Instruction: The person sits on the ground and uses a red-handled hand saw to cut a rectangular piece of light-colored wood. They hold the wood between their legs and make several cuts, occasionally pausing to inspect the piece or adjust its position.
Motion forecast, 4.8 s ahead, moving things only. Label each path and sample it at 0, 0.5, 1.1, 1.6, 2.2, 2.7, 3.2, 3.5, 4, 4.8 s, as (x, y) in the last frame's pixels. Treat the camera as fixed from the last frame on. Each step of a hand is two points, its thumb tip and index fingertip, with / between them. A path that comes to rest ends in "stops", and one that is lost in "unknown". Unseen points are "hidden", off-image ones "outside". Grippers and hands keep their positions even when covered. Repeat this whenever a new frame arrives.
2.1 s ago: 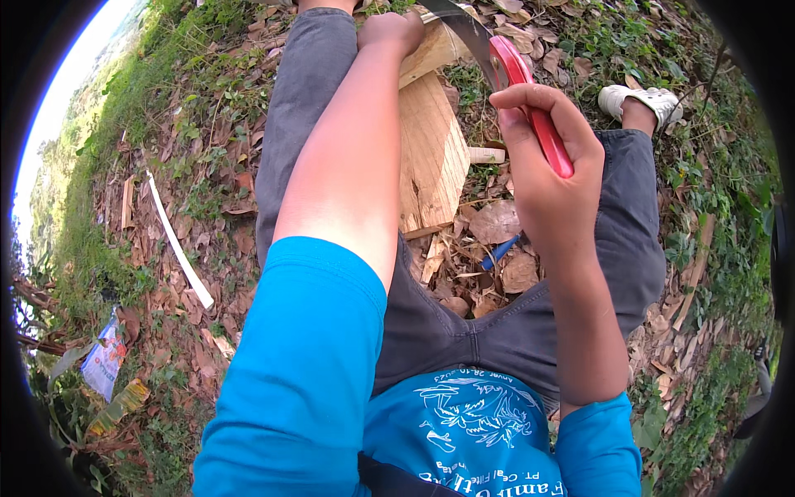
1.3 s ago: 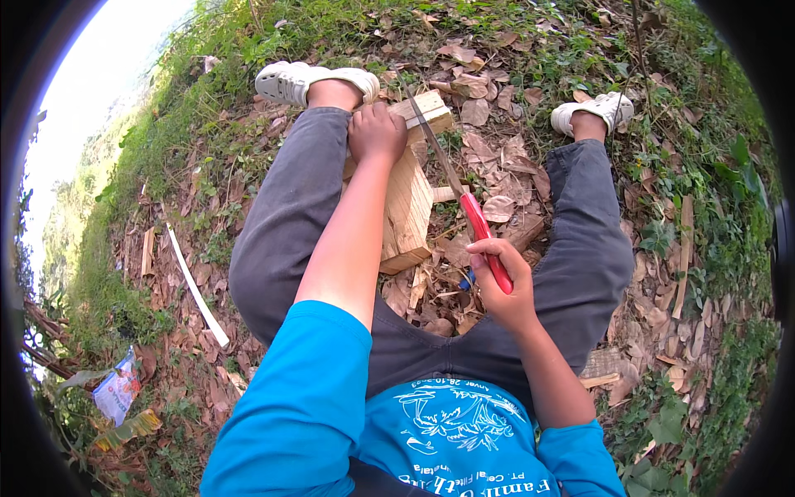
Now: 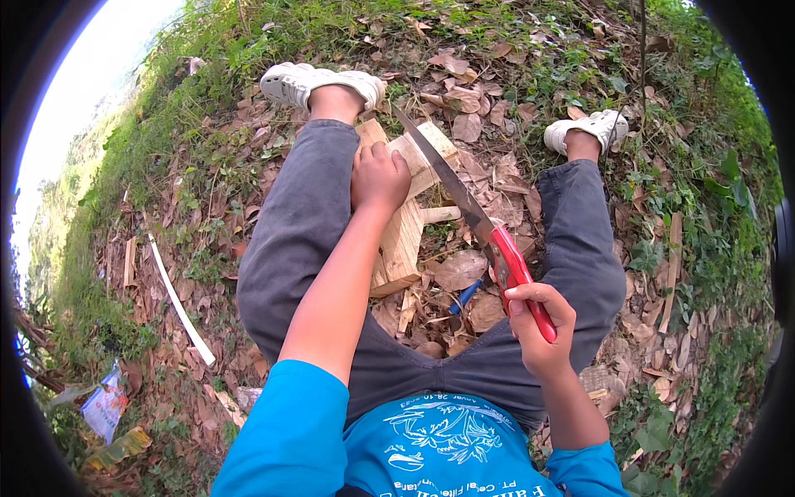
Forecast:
red-handled hand saw: (487, 231) (463, 228) (462, 204) (417, 144) (421, 166) (490, 287) (420, 167) (416, 152) (441, 202) (441, 200)
left hand: (396, 151)/(383, 150) (392, 140)/(382, 138) (397, 133)/(393, 142) (397, 138)/(395, 141) (392, 133)/(392, 138) (395, 123)/(390, 130) (392, 131)/(389, 137) (398, 133)/(396, 135) (394, 138)/(394, 137) (392, 131)/(390, 132)
right hand: (512, 302)/(507, 296) (477, 298)/(469, 272) (504, 263)/(493, 230) (434, 195)/(426, 182) (439, 212)/(447, 173) (506, 375)/(527, 331) (441, 202)/(448, 167) (430, 185)/(436, 152) (463, 251)/(471, 213) (465, 249)/(474, 211)

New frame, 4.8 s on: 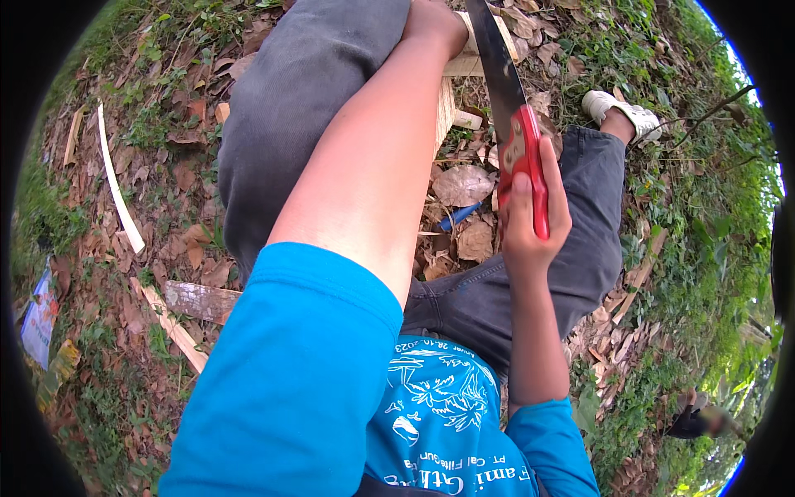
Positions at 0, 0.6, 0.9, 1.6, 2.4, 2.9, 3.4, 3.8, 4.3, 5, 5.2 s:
red-handled hand saw: (513, 112) (517, 205) (489, 36) (503, 90) (507, 74) (490, 66) (514, 40) (509, 53) (505, 50) (504, 34) (493, 49)
rectangular light wood block: (466, 52) (464, 52) (463, 54) (467, 56) (474, 51) (439, 37) (447, 18) (453, 28) (457, 32) (451, 25) (449, 25)
left hand: (447, 18)/(439, 19) (453, 20)/(444, 18) (448, 23)/(442, 20) (449, 23)/(443, 22) (451, 19)/(443, 20) (435, 12)/(421, 12) outside outside/(429, 1) outside/(440, 4) outside outside
right hand: (519, 177)/(544, 142) (511, 280)/(536, 246) (497, 86)/(517, 54) (512, 153)/(535, 118) (506, 150)/(526, 113) (486, 132)/(511, 96) (497, 90)/(522, 61) (496, 106)/(523, 75) (494, 113)/(523, 77) (502, 100)/(530, 69) (481, 114)/(510, 82)

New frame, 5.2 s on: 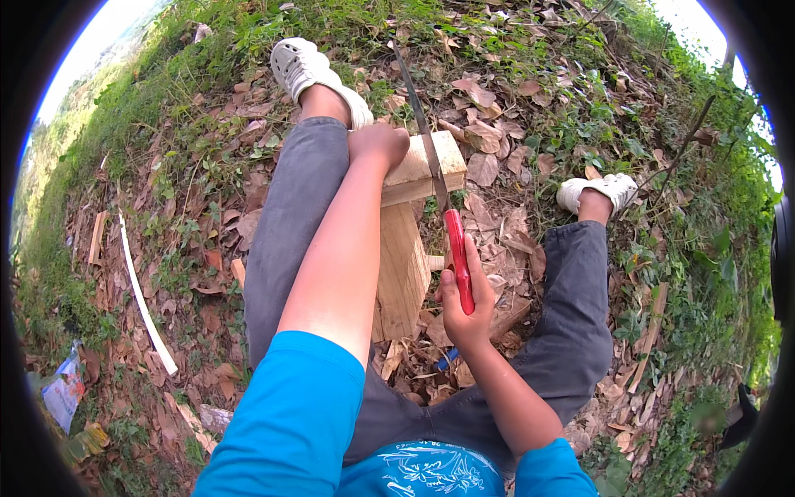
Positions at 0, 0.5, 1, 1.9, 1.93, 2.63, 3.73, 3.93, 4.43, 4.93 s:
red-handled hand saw: (446, 205) (444, 193) (452, 179) (446, 212) (437, 199) (447, 221) (464, 271) (483, 287) (419, 141) (477, 283)
right hand: (445, 275)/(467, 235) (451, 260)/(471, 217) (467, 213)/(481, 176) (488, 240)/(493, 197) (473, 218)/(481, 179) (457, 287)/(471, 242) (469, 335)/(486, 296) (497, 353)/(512, 310) (431, 165)/(439, 129) (488, 355)/(509, 316)

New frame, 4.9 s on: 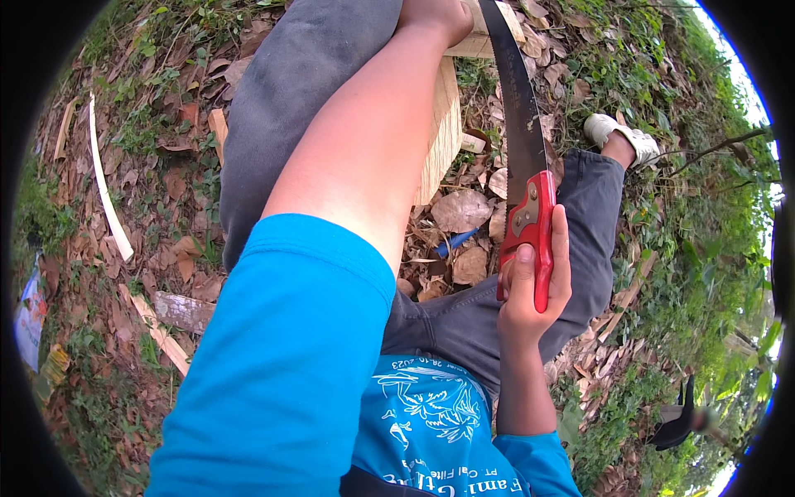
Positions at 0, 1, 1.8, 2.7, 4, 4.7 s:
red-handled hand saw: (527, 162) (649, 142) (635, 136) (637, 148) (626, 137) (579, 110)
rectangular light wood block: (470, 35) (448, 23) (444, 24) (446, 28) (422, 25) (418, 21)
left hand: (459, 1)/(439, 0) outside outside outside (515, 41)/(491, 19) outside
right hand: (525, 246)/(552, 209) (659, 200)/(668, 175) (643, 198)/(653, 174) (645, 203)/(654, 178) (633, 194)/(641, 171) (583, 167)/(596, 134)

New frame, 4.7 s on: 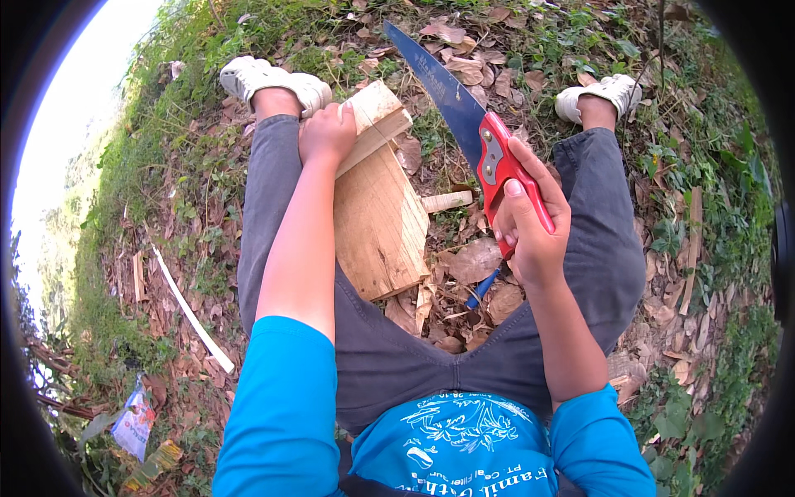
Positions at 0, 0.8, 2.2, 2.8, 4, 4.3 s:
red-handled hand saw: (478, 134) (372, 138) (450, 218) (386, 167) (365, 150) (340, 106)
right hand: (511, 182)/(512, 141) (403, 181)/(398, 147) (476, 281)/(475, 242) (423, 215)/(412, 180) (398, 186)/(385, 152) (353, 125)/(345, 103)

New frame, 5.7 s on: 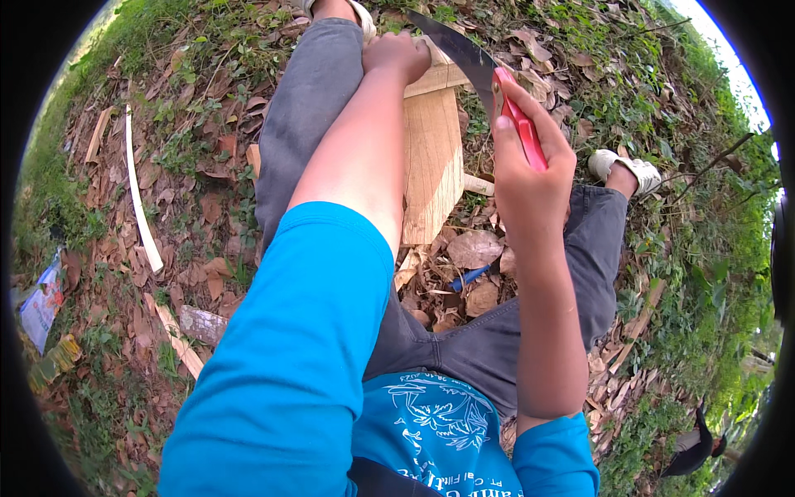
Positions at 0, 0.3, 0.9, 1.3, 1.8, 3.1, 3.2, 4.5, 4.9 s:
red-handled hand saw: (492, 82) (481, 110) (471, 145) (465, 164) (497, 129) (498, 120) (507, 155) (594, 238) (607, 164)
rectangular light wood block: (430, 68) (418, 72) (398, 69) (404, 78) (406, 89) (405, 64) (405, 64) (414, 97) (422, 109)
left hand: (419, 44)/(403, 40) (410, 46)/(396, 45) (410, 51)/(392, 38) (417, 93)/(407, 44) (431, 84)/(416, 68) (428, 43)/(399, 39) (429, 43)/(401, 40) (425, 123)/(413, 71) (421, 142)/(413, 77)
right hand: (507, 127)/(509, 95) (490, 170)/(495, 130) (469, 207)/(477, 172) (460, 221)/(482, 189) (506, 199)/(527, 163) (504, 192)/(520, 148) (513, 230)/(530, 184) (647, 370)/(668, 296) (612, 228)/(629, 197)

